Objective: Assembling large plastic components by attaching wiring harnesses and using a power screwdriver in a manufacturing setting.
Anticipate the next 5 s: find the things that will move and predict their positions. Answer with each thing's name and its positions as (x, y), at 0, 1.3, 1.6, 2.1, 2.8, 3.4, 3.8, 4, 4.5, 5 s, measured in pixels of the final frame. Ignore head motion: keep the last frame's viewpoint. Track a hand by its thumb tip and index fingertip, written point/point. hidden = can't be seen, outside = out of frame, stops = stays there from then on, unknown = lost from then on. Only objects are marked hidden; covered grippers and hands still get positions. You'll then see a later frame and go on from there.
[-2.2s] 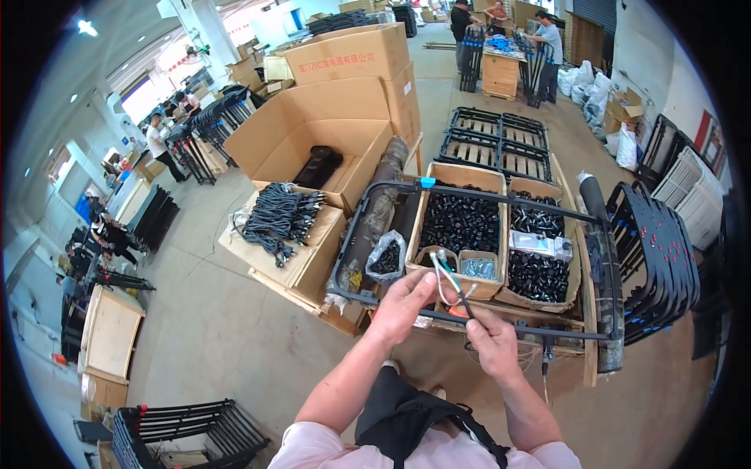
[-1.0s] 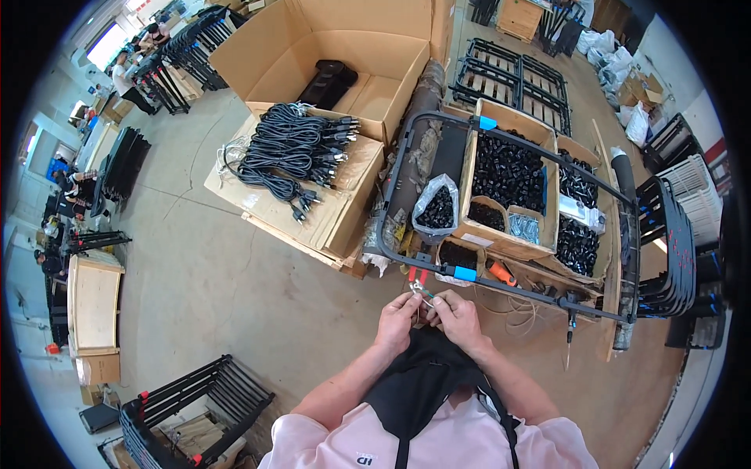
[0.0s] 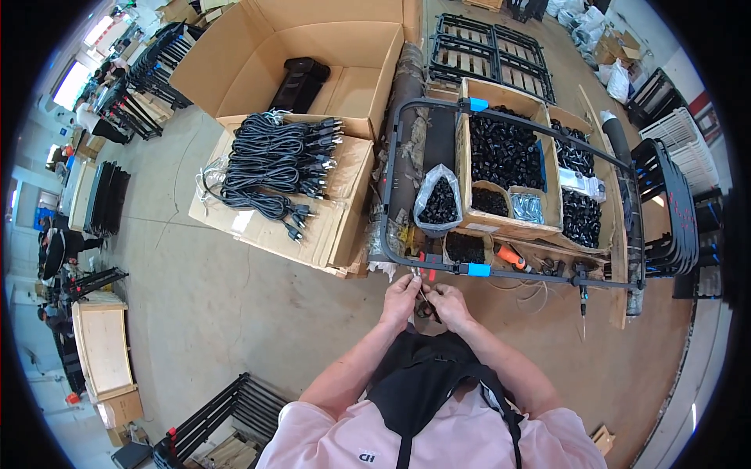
black power cord with colored wire ends: (424, 303) (410, 289) (410, 284) (414, 265) (408, 251) (411, 249) (416, 250) (416, 252) (416, 258) (415, 272)
small black cord clip: hidden hidden hidden hidden hidden hidden (442, 191) (451, 190) (457, 265) (418, 278)
left hand: (419, 278)/(426, 280) (409, 305)/(411, 318) (407, 296)/(416, 307) (411, 284)/(417, 290) (413, 280)/(413, 284) (414, 276)/(421, 278) (418, 275)/(425, 278) (417, 275)/(424, 277) (416, 275)/(422, 277) (414, 273)/(415, 278)
right hand: (428, 290)/(425, 298) (424, 271)/(434, 274) (419, 241)/(421, 248) (423, 207)/(423, 218) (397, 209)/(405, 217) (420, 206)/(423, 207) (444, 202)/(446, 195) (450, 198)/(451, 195) (463, 257)/(461, 251) (423, 276)/(419, 278)

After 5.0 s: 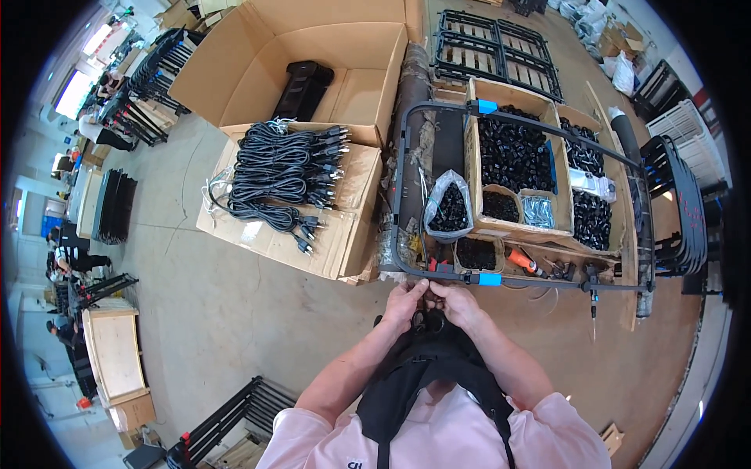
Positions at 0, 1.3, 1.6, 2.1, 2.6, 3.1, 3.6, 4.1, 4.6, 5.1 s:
black power cord with colored wire ends: (426, 279) (421, 280) (418, 282) (427, 272) (421, 283) (427, 280) (425, 278) (423, 275) (427, 257) (430, 248)
red-handled pliers: (435, 264) (435, 264) (435, 264) (435, 264) (435, 264) (447, 301) (441, 312) (445, 315) (441, 322) (430, 312)
left hand: (425, 281)/(426, 285) (418, 294)/(422, 290) (418, 293)/(424, 293) (416, 294)/(421, 295) (415, 298)/(418, 301) (423, 296)/(430, 300) (420, 294)/(425, 297) (418, 293)/(422, 292) (427, 254)/(414, 251) (437, 247)/(424, 247)
right hand: (434, 283)/(430, 285) (430, 289)/(425, 283) (426, 293)/(419, 287) (424, 293)/(422, 287) (432, 277)/(442, 272) (445, 317)/(452, 309) (442, 335)/(449, 303) (444, 335)/(448, 297) (431, 331)/(439, 299) (413, 324)/(430, 293)

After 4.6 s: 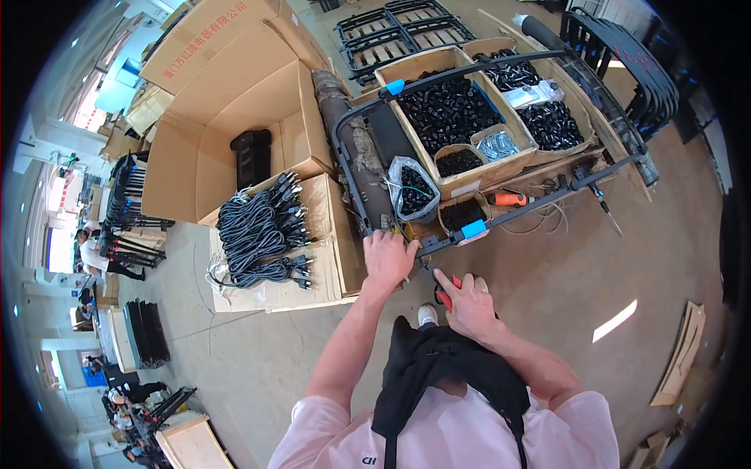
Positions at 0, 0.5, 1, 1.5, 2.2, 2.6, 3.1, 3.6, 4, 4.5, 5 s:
black power cord with colored wire ends: (408, 240) (411, 230) (410, 234) (405, 232) (415, 190) stops
red-handled pliers: (444, 290) (435, 285) (435, 287) (464, 267) (438, 249) stops
black vented plastic cover: (252, 159) (252, 159) (252, 159) (252, 159) (252, 159) (255, 167) (242, 159) (318, 125) (376, 180) (376, 184) (372, 177)
left hand: (411, 239)/(400, 243) (418, 228)/(409, 235) (414, 227)/(406, 236) (410, 228)/(403, 230) (259, 178)/(253, 177) (254, 173)/(253, 175) (237, 162)/(233, 165) (296, 155)/(302, 162) (373, 221)/(354, 218) (376, 237)/(360, 229) (410, 202)/(405, 195)
right hand: (450, 305)/(440, 272) (432, 307)/(431, 271) (435, 309)/(430, 278) (463, 283)/(471, 274) (450, 263)/(446, 264) (540, 296)/(541, 299) (529, 278)/(531, 272) (385, 160)/(388, 151) (410, 216)/(416, 212) (405, 219)/(410, 216) (488, 215)/(486, 218)

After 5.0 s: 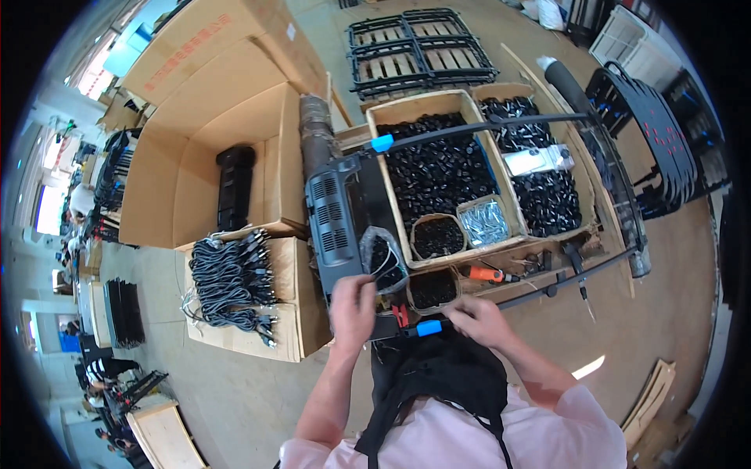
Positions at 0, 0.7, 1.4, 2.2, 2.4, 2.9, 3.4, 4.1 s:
orange power screwdriver: (487, 274) (487, 274) (521, 287) (559, 337) (559, 309) (498, 283) (412, 269) (319, 258)
handful of small black screws: hidden hidden (431, 294) (432, 273) (442, 280) (423, 295) (390, 280) (357, 275)
left hand: (375, 289)/(372, 280) (425, 306)/(436, 301) (442, 289)/(440, 292) (438, 262)/(442, 270) (443, 262)/(453, 262) (418, 275)/(426, 271) (377, 259)/(388, 266) (343, 260)/(353, 257)
right hand: (452, 316)/(451, 313) (463, 280)/(460, 282) (506, 282)/(505, 278) (533, 333)/(544, 307) (527, 310)/(540, 279) (467, 292)/(470, 257) (410, 278)/(411, 243) (344, 266)/(341, 232)

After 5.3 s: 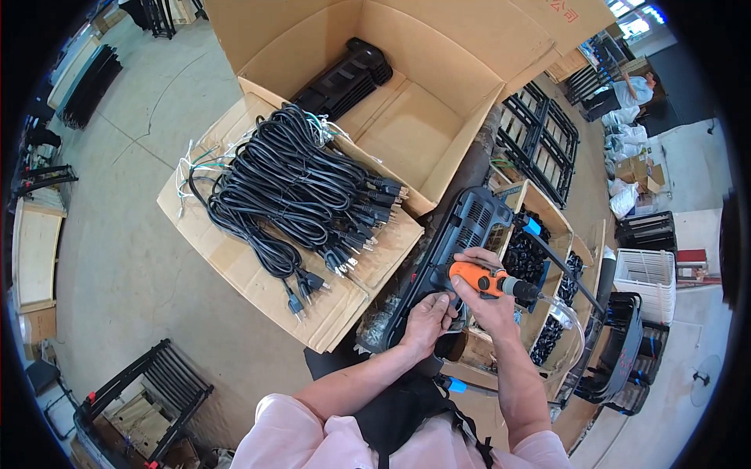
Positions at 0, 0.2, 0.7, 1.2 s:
orange power screwdriver: (483, 279) (476, 281) (475, 280) (505, 391)
left hand: (445, 296)/(454, 298) (443, 292)/(453, 296) (446, 293)/(452, 301) (440, 342)/(448, 347)
right hand: (457, 279)/(468, 254) (453, 283)/(458, 264) (453, 287)/(462, 261) (484, 393)/(503, 371)

